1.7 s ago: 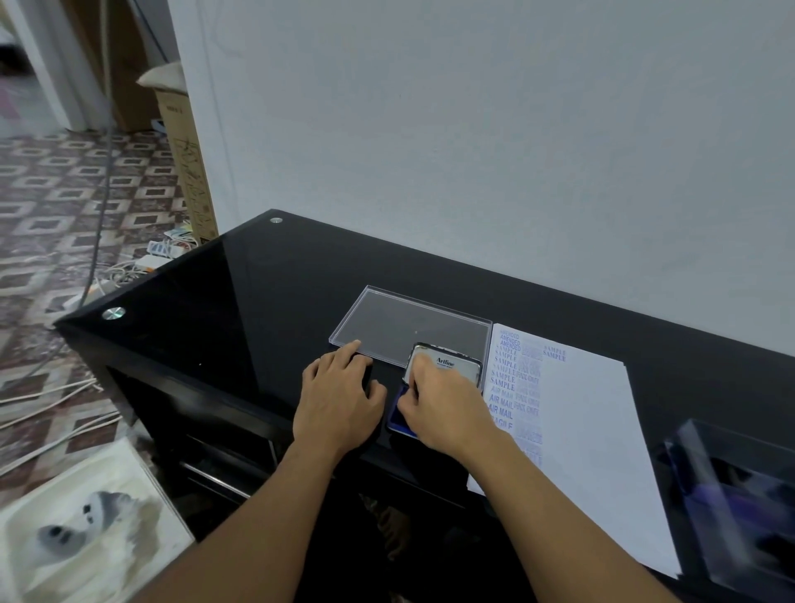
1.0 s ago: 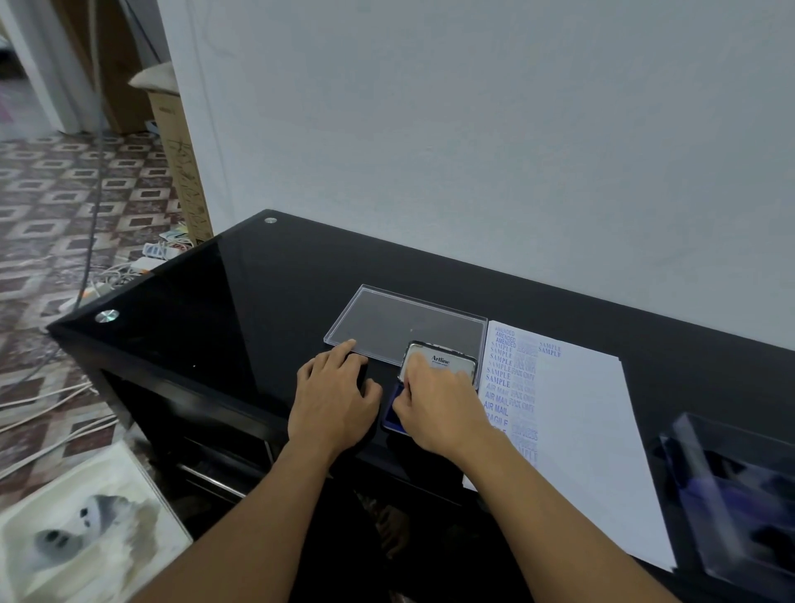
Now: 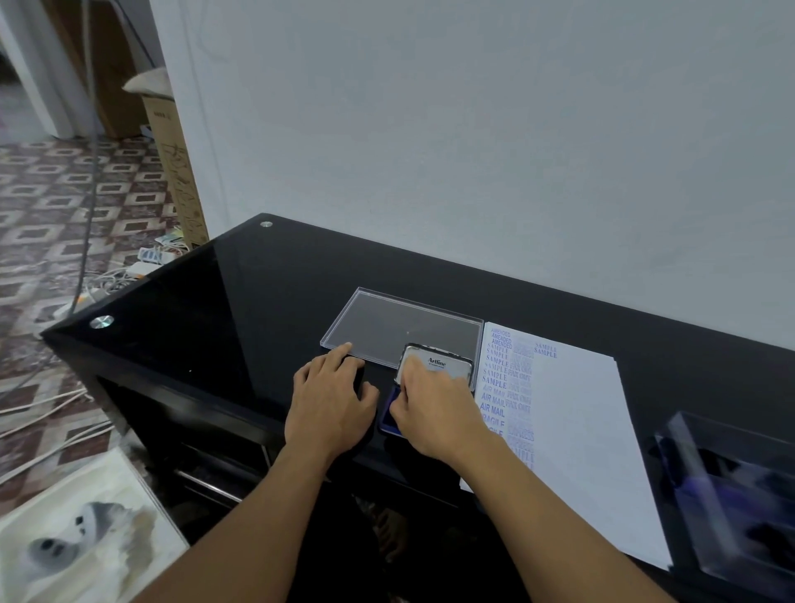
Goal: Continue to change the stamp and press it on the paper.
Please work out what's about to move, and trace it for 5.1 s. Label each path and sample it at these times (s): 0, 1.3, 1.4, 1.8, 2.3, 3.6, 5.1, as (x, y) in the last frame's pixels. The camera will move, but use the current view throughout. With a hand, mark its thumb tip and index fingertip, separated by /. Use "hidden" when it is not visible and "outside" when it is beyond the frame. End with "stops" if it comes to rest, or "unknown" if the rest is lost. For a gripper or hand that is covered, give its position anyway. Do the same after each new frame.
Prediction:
small black rubber stamp with blue handle: hidden (425, 389) (438, 380) (540, 359) (576, 355) (549, 348) (544, 351)
left hand: (365, 381)/(361, 362) (362, 377)/(364, 363) (361, 358)/(369, 359) (466, 338)/(465, 326) (516, 363)/(506, 327) (516, 379)/(503, 340) (515, 380)/(502, 340)
right hand: (403, 387)/(410, 388) (418, 382)/(421, 385) (436, 376)/(436, 381) (535, 353)/(543, 355) (579, 345)/(579, 352) (546, 343)/(552, 345) (547, 348)/(554, 346)

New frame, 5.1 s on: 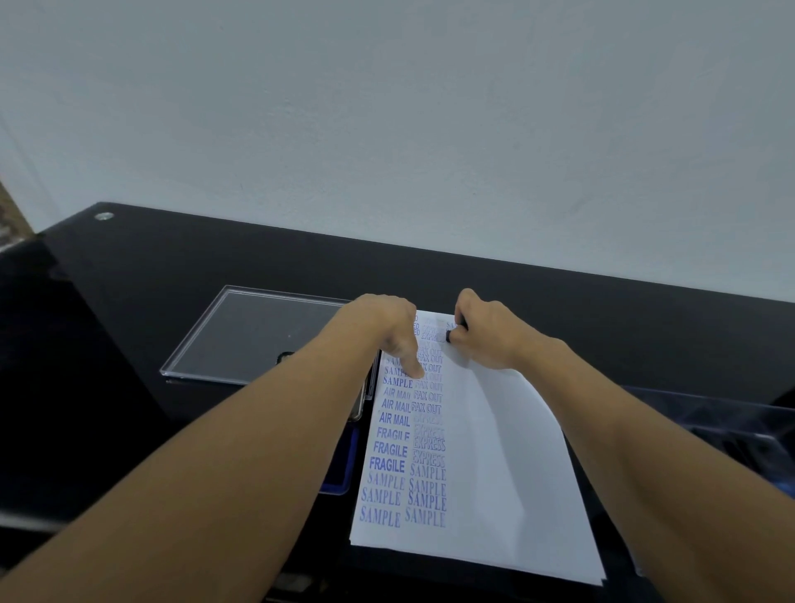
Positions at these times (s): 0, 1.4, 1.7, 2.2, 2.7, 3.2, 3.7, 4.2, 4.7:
small black rubber stamp with blue handle: (453, 333) (476, 278) (479, 280) (450, 283) (305, 388) (269, 407) hidden hidden hidden
left hand: (422, 375)/(407, 326) (411, 327)/(403, 310) (405, 313)/(400, 303) (338, 306)/(336, 292) (235, 401)/(223, 360) (231, 408)/(217, 367) stops
right hand: (456, 329)/(464, 325) (474, 281)/(474, 281) (477, 278)/(476, 281) (439, 284)/(442, 287) (302, 383)/(307, 384) (255, 410)/(269, 408) stops

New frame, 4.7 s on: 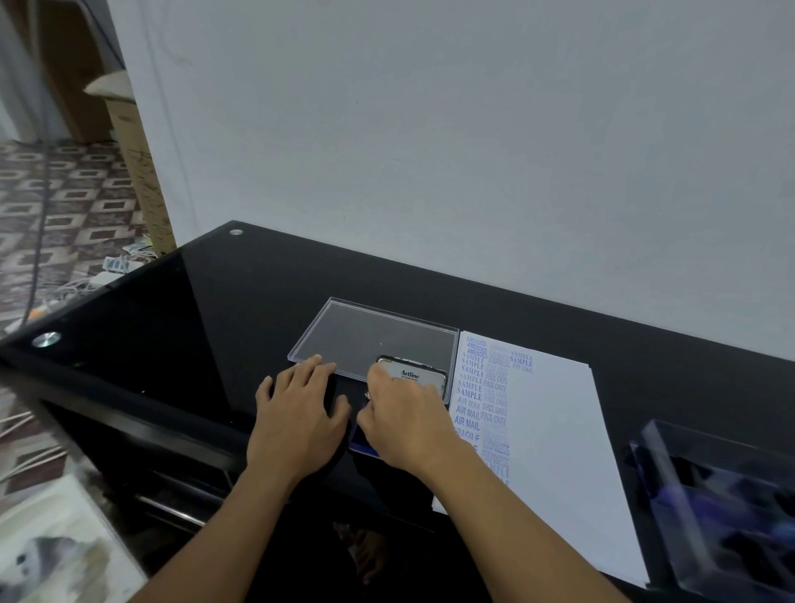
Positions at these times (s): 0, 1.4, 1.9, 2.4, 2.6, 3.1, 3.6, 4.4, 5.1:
small black rubber stamp with blue handle: hidden hidden hidden hidden hidden (401, 376) (525, 338) (538, 357) (527, 362)
left hand: (342, 392)/(330, 362) (341, 393)/(331, 363) (341, 394)/(331, 366) (340, 393)/(330, 363) (341, 394)/(331, 362) (356, 361)/(350, 337) (475, 342)/(472, 316) (489, 388)/(482, 349) (489, 390)/(479, 354)
right hand: (369, 396)/(376, 394) (368, 397)/(375, 394) (365, 397)/(374, 393) (366, 397)/(375, 391) (366, 398)/(375, 393) (399, 365)/(406, 365) (521, 328)/(522, 335) (537, 342)/(538, 351) (524, 349)/(526, 356)

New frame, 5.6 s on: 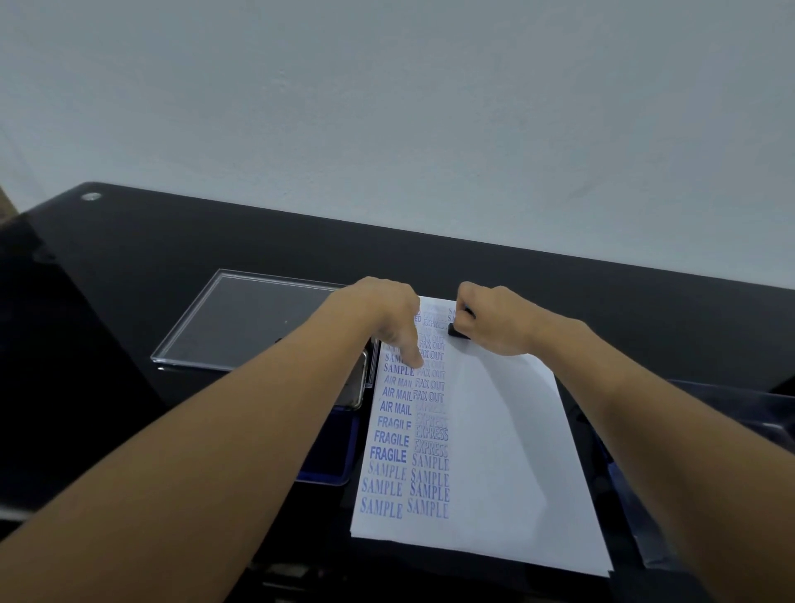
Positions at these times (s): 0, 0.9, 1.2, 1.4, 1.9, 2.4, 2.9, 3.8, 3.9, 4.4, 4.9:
left hand: (422, 363)/(408, 320) (419, 372)/(408, 318) (420, 372)/(407, 320) (419, 372)/(408, 319) (419, 373)/(408, 319) (420, 371)/(408, 319) (419, 372)/(408, 319) (418, 371)/(409, 317) (419, 370)/(408, 319) (420, 372)/(407, 319) (419, 346)/(410, 314)

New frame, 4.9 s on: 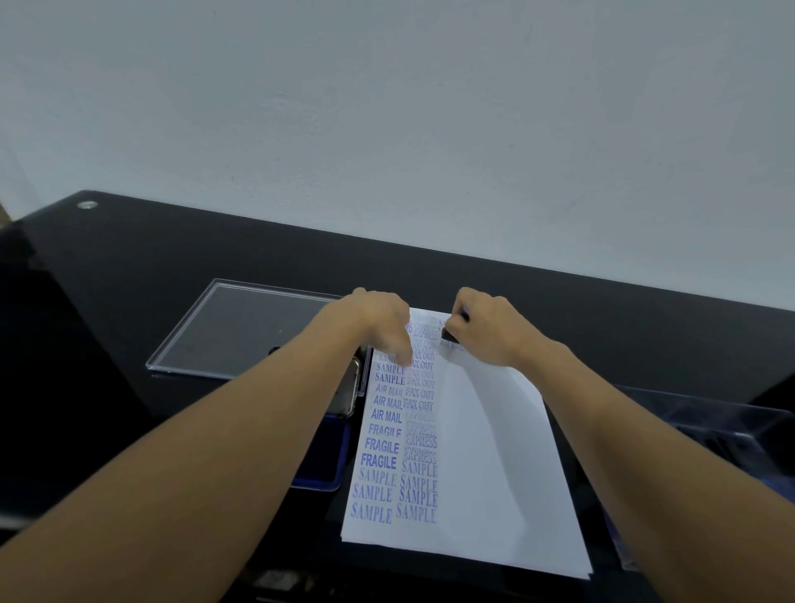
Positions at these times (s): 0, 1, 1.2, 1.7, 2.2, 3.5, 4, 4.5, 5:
small black rubber stamp with blue handle: (453, 331) (484, 295) (484, 294) (437, 326) (327, 400) hidden hidden hidden hidden
left hand: (410, 356)/(402, 325) (394, 289)/(395, 285) (390, 284)/(393, 283) (306, 311)/(313, 305) (217, 413)/(215, 377) (214, 411)/(207, 381) stops
right hand: (454, 318)/(462, 324) (486, 290)/(480, 295) (485, 290)/(479, 294) (421, 297)/(449, 318) (322, 392)/(327, 396) (259, 417)/(270, 417) (254, 417)/(267, 418) (250, 409)/(262, 409) (256, 415)/(264, 416)

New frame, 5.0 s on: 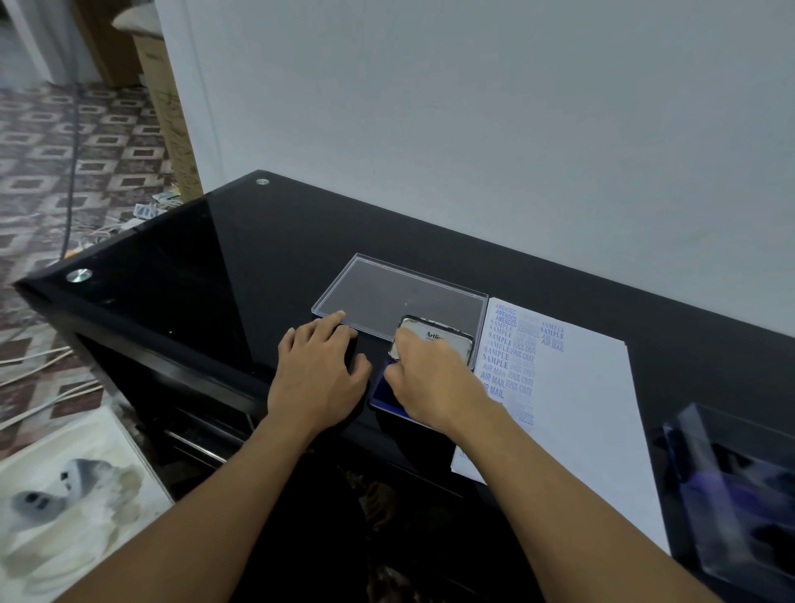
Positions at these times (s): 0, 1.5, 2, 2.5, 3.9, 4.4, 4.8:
left hand: (361, 355)/(353, 334) (361, 355)/(352, 335) (361, 354)/(353, 334) (360, 355)/(353, 335) (360, 355)/(352, 335) (359, 356)/(352, 335) (368, 339)/(366, 320)

